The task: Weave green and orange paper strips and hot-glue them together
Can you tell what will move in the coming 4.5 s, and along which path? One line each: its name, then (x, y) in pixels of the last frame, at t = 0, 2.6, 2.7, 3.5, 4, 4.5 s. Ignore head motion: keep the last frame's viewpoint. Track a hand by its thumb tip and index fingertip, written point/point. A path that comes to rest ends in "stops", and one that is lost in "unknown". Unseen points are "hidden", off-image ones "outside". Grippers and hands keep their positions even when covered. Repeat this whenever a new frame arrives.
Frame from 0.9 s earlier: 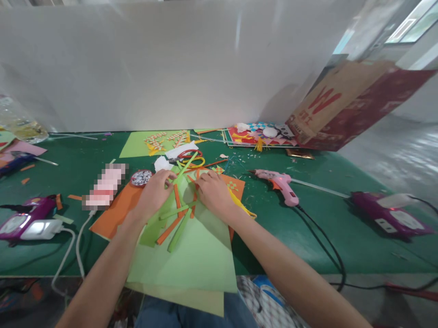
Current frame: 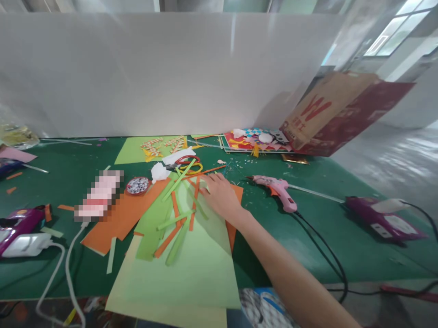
orange paper strip: (194, 204) (194, 204) (200, 199) (193, 185) (208, 175) (209, 186)
right hand: (203, 187)/(199, 179) (210, 178)/(202, 176) (210, 176)/(200, 171) (208, 176)/(199, 156) (201, 172)/(200, 177) (213, 164)/(207, 166)

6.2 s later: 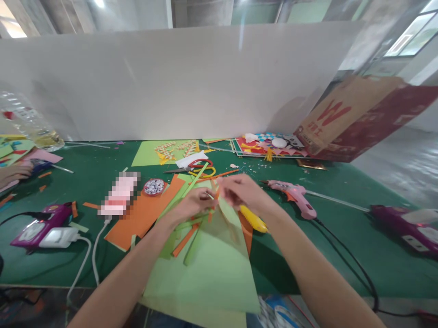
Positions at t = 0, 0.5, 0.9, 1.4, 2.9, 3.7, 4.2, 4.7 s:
orange paper strip: (215, 199) (224, 181) (230, 176) (219, 177) (215, 197) (211, 197) (211, 198) (211, 203)
left hand: (222, 200)/(212, 198) (221, 197)/(220, 196) (219, 195)/(220, 195) (212, 177)/(205, 184) (223, 188)/(209, 191) (219, 188)/(207, 191) (219, 186)/(212, 190) (219, 188)/(218, 188)
right hand: (211, 182)/(221, 201) (217, 173)/(221, 183) (231, 165)/(229, 167) (219, 172)/(216, 178) (211, 180)/(225, 191) (213, 182)/(223, 194) (213, 182)/(222, 194) (213, 181)/(205, 186)

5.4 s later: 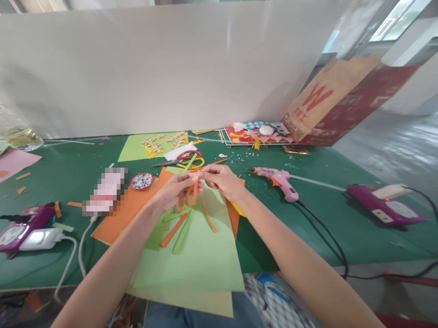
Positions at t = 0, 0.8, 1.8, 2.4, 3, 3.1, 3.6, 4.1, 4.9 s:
orange paper strip: (194, 194) (194, 195) (193, 194) (193, 193) (192, 188) stops
right hand: (196, 174)/(200, 178) (196, 174)/(199, 179) (196, 176)/(200, 181) (195, 177)/(199, 179) (196, 175)/(192, 169) (197, 174)/(192, 165) (197, 176)/(188, 169) stops

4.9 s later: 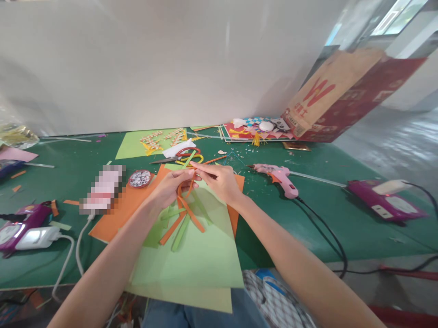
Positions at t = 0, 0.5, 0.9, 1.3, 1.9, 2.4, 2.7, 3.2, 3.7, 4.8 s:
orange paper strip: (190, 186) (190, 185) (191, 184) (189, 187) (189, 185) (187, 186) (187, 186) (187, 186) (188, 184) (198, 174)
left hand: (197, 171)/(198, 176) (197, 170)/(198, 175) (198, 171)/(198, 176) (197, 171)/(199, 175) (196, 168)/(195, 174) (192, 167)/(194, 173) (192, 167)/(195, 172) (192, 167)/(195, 171) (193, 167)/(195, 172) (206, 175)/(205, 184)
right hand: (198, 170)/(188, 164) (197, 171)/(190, 165) (197, 170)/(194, 170) (197, 171)/(197, 173) (197, 171)/(191, 168) (197, 173)/(188, 164) (198, 173)/(186, 166) (197, 172)/(188, 163) (198, 171)/(188, 164) (200, 168)/(205, 173)

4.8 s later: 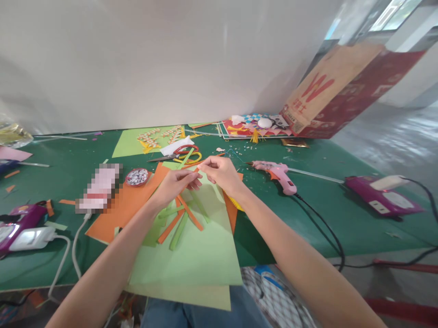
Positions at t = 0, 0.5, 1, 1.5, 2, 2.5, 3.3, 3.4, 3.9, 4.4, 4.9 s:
orange paper strip: (196, 171) (196, 171) (200, 169) (201, 168) (203, 166) (205, 164) (205, 163) (205, 163) (200, 168) (193, 191) hidden
left hand: (203, 173)/(202, 181) (203, 173)/(202, 183) (203, 173)/(200, 184) (201, 172)/(200, 185) (200, 171)/(198, 185) (196, 170)/(194, 188) (196, 169)/(195, 186) (195, 169)/(193, 187) (171, 151)/(175, 166) (156, 148)/(164, 161) (151, 146)/(161, 161)
right hand: (197, 166)/(202, 171) (199, 165)/(202, 170) (208, 157)/(213, 162) (210, 156)/(215, 161) (213, 154)/(217, 160) (216, 153)/(219, 158) (217, 151)/(220, 157) (217, 151)/(221, 157) (211, 156)/(216, 160) (195, 176)/(192, 170) (187, 186)/(188, 191)

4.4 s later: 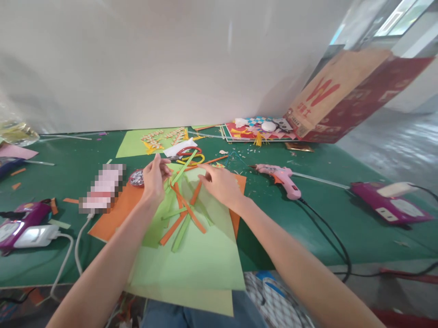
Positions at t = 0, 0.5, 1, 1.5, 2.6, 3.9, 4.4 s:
orange paper strip: (194, 217) (196, 210) (202, 205) hidden (202, 205) (200, 190) (200, 190)
short green paper strip: (174, 212) (174, 212) (174, 212) (175, 194) (192, 167) (183, 164) (183, 164)
left hand: (161, 149)/(169, 162) (157, 147)/(165, 162) (159, 149)/(167, 162) (160, 148)/(168, 162) (189, 163)/(189, 168) (173, 152)/(174, 161) (174, 151)/(175, 162)
right hand: (199, 177)/(196, 171) (191, 187)/(192, 193) (187, 200)/(186, 197) (179, 196)/(180, 197) (192, 171)/(195, 178) (197, 196)/(192, 202) (194, 194)/(191, 200)

